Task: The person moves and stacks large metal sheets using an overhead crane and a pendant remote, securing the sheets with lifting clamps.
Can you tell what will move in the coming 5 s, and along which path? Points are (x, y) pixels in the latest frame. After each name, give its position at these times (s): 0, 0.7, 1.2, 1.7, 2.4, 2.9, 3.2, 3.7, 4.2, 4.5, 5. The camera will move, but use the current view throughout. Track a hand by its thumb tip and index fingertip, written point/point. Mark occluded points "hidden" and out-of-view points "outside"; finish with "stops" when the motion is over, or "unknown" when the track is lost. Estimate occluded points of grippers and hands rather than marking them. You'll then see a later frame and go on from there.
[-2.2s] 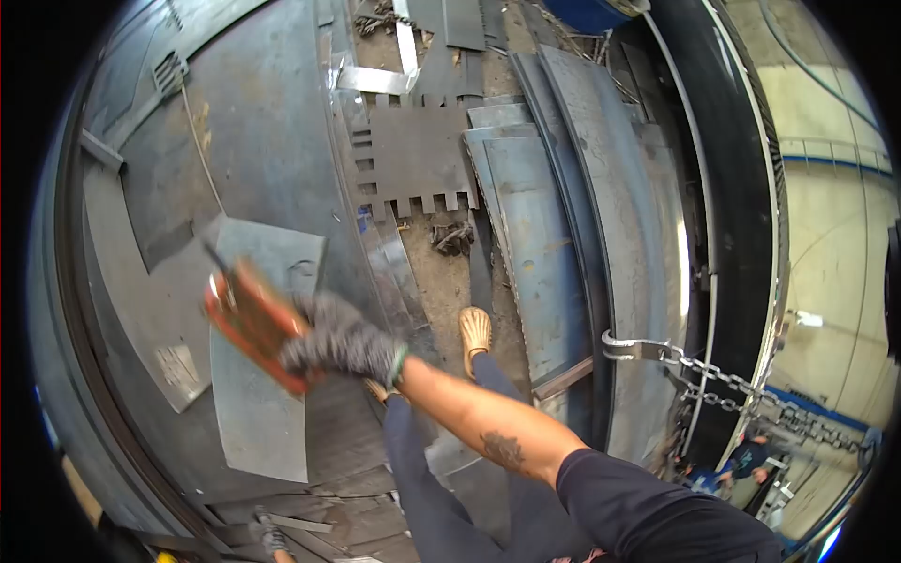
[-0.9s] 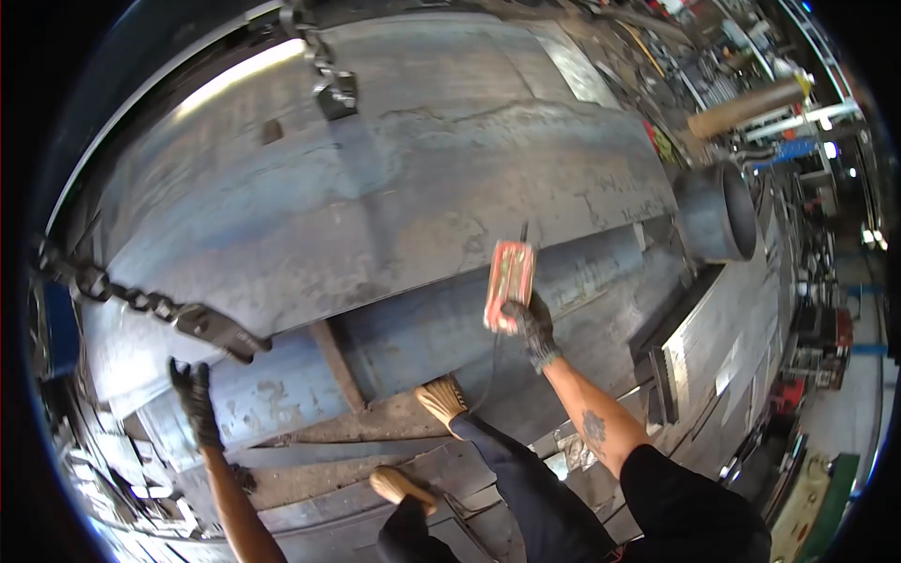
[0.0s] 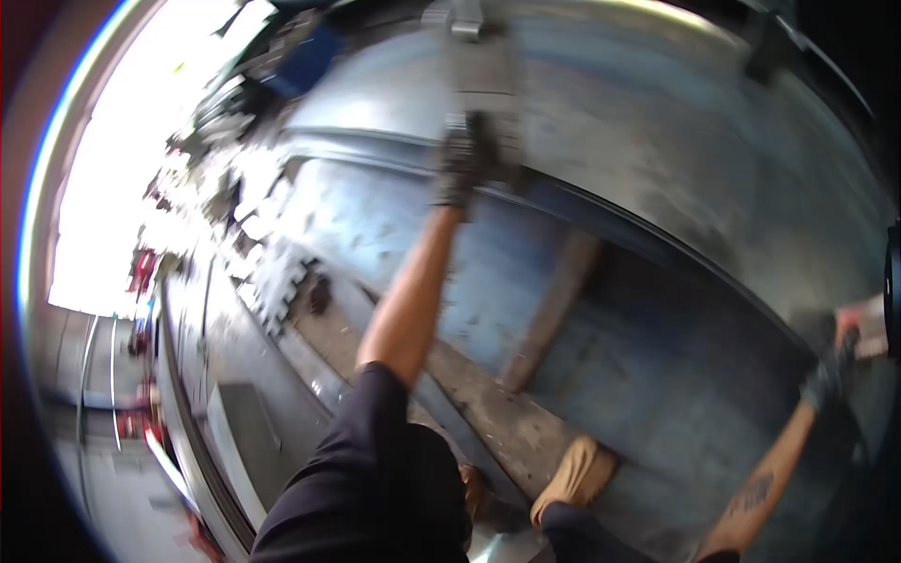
orange crane remote: (862, 327) (877, 322) (878, 325) (879, 338) (878, 339) (876, 338) (876, 345) (866, 345) (866, 344) (861, 343) (849, 341)
steel lifting clamp: (481, 99) (520, 86) (526, 96) (528, 98) (525, 122) (525, 109) (522, 112) (518, 100) (526, 109) (517, 102) (510, 105)
left hand: (470, 142)/(466, 131) (494, 124)/(499, 132) (505, 131)/(508, 147) (496, 140)/(501, 153) (504, 138)/(507, 148) (512, 136)/(502, 139) (507, 133)/(501, 137) (507, 134)/(505, 137) (513, 137)/(517, 145) (510, 147)/(503, 151) (497, 138)/(484, 137)
right hand: (843, 341)/(855, 330) (862, 319)/(869, 325) (862, 324)/(870, 342) (862, 345)/(869, 341) (861, 338)/(871, 353) (858, 339)/(867, 355) (863, 341)/(875, 360) (882, 359)/(882, 344) (880, 352)/(880, 333) (877, 347)/(877, 330) (868, 348)/(866, 340)

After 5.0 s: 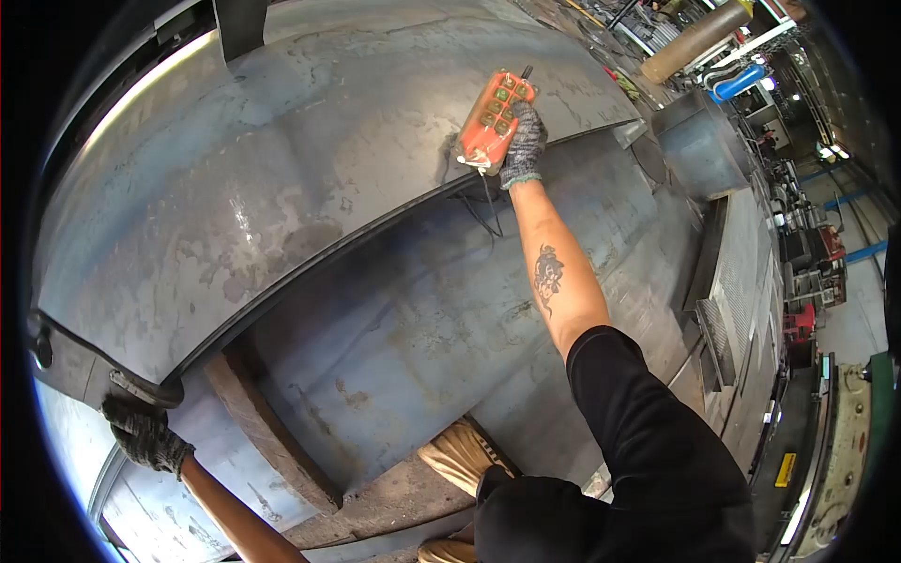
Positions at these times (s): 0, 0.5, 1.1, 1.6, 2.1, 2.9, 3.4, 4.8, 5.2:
orange crane remote: (494, 121) (513, 121) (502, 123) (504, 128) (490, 132) (292, 181) (297, 197) stops
steel lifting clamp: (87, 369) (97, 367) (96, 386) (115, 393) (111, 379) (103, 347) (108, 346) (132, 329) (132, 327)
steel lifting chain sling: hidden hidden hidden (54, 288) (51, 250) hidden (72, 200) hidden hidden
left hand: (107, 402)/(109, 401) (116, 411)/(135, 423) unknown
right hand: (519, 101)/(511, 99) (495, 109)/(500, 87) (517, 103)/(500, 100) (514, 111)/(502, 101) (515, 112)/(491, 112) (292, 142)/(310, 157) (292, 187)/(317, 173) (288, 199)/(307, 183) (150, 368)/(162, 341)

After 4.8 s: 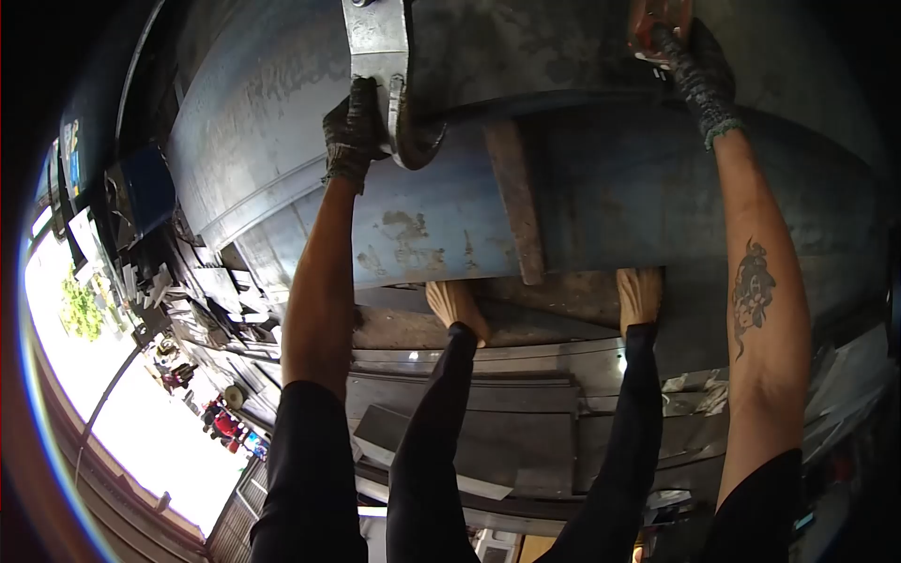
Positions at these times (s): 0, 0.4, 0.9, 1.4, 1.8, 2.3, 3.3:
steel lifting clamp: (383, 70) (384, 69) (476, 66) (420, 71) (433, 41) (445, 80) (445, 80)
left hand: (366, 81)/(383, 106) (380, 86)/(384, 102) (350, 425)/(351, 418) (376, 419)/(387, 424) (354, 421)/(363, 418) (297, 381)/(305, 391) (92, 134)/(98, 147)
right hand: (658, 27)/(669, 16) (418, 119)/(438, 91) (433, 125)/(441, 107) (402, 116)/(423, 106) (416, 97)/(438, 91) (376, 185)/(413, 141) unknown

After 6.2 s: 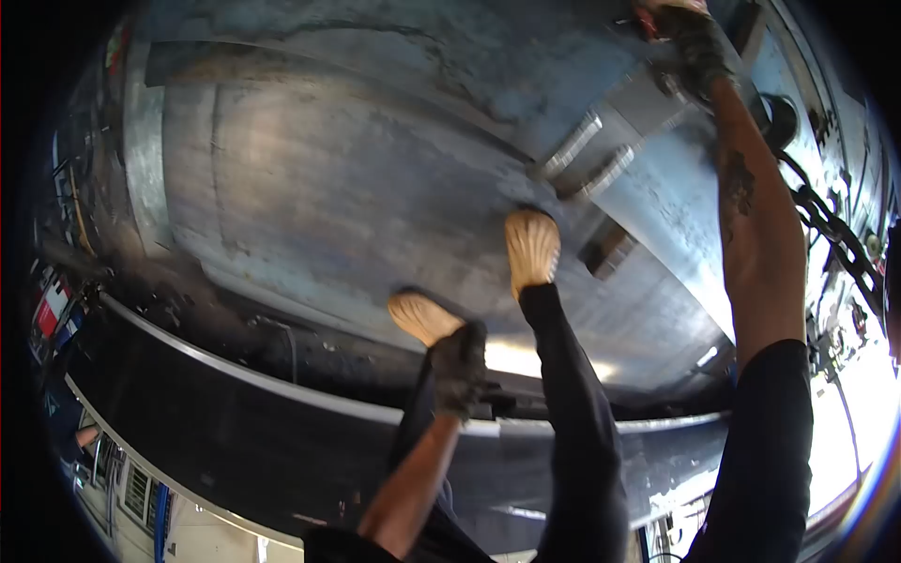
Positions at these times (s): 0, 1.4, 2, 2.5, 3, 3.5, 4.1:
orange crane remote: (664, 17) (667, 7) (673, 5) (672, 7) (672, 7) (672, 7) (660, 43)
steel lifting clamp: (612, 129) (617, 114) (631, 120) (633, 152) (650, 161) (675, 192) (743, 159)
left hand: (474, 326)/(457, 309) (593, 143)/(568, 157) (600, 139)/(573, 151) (590, 143)/(567, 137) (592, 116)/(554, 106) (607, 135)/(569, 108) (646, 74)/(632, 48)
right hand: (664, 30)/(656, 14) (635, 36)/(623, 24) (634, 39)/(629, 33) (631, 158)/(635, 152) (593, 145)/(580, 145) (648, 210)/(644, 209) (668, 189)/(670, 176)

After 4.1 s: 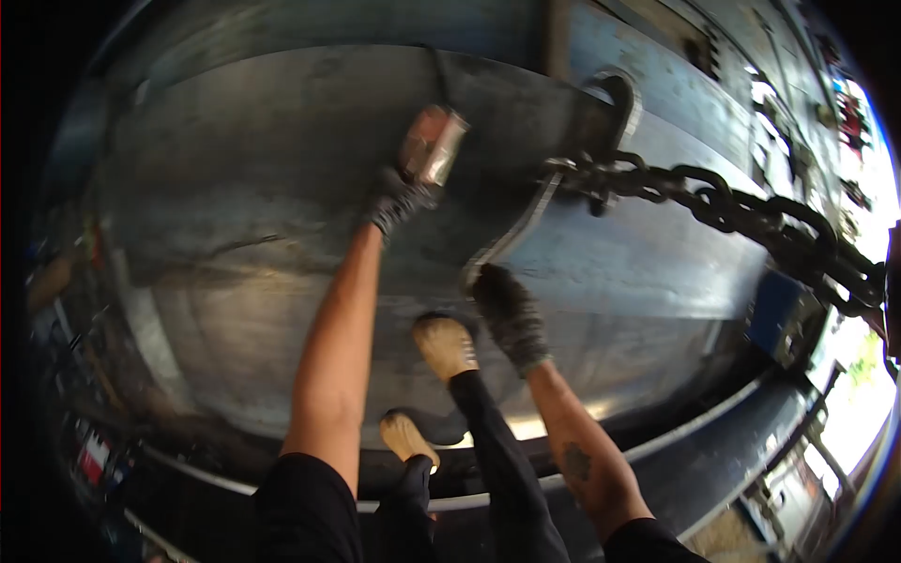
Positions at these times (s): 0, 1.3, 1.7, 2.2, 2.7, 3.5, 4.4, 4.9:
orange crane remote: (432, 146) hidden outside outside outside outside hidden hidden
steel lifting clamp: (605, 124) (605, 124) (605, 124) (605, 124) (605, 124) (660, 102) hidden hidden
steel lifting clamp: (510, 236) outside outside outside outside hidden hidden hidden
left hand: (432, 189)/(417, 167) outside outside/(224, 537) (230, 525)/(229, 513) (237, 526)/(236, 507) unknown

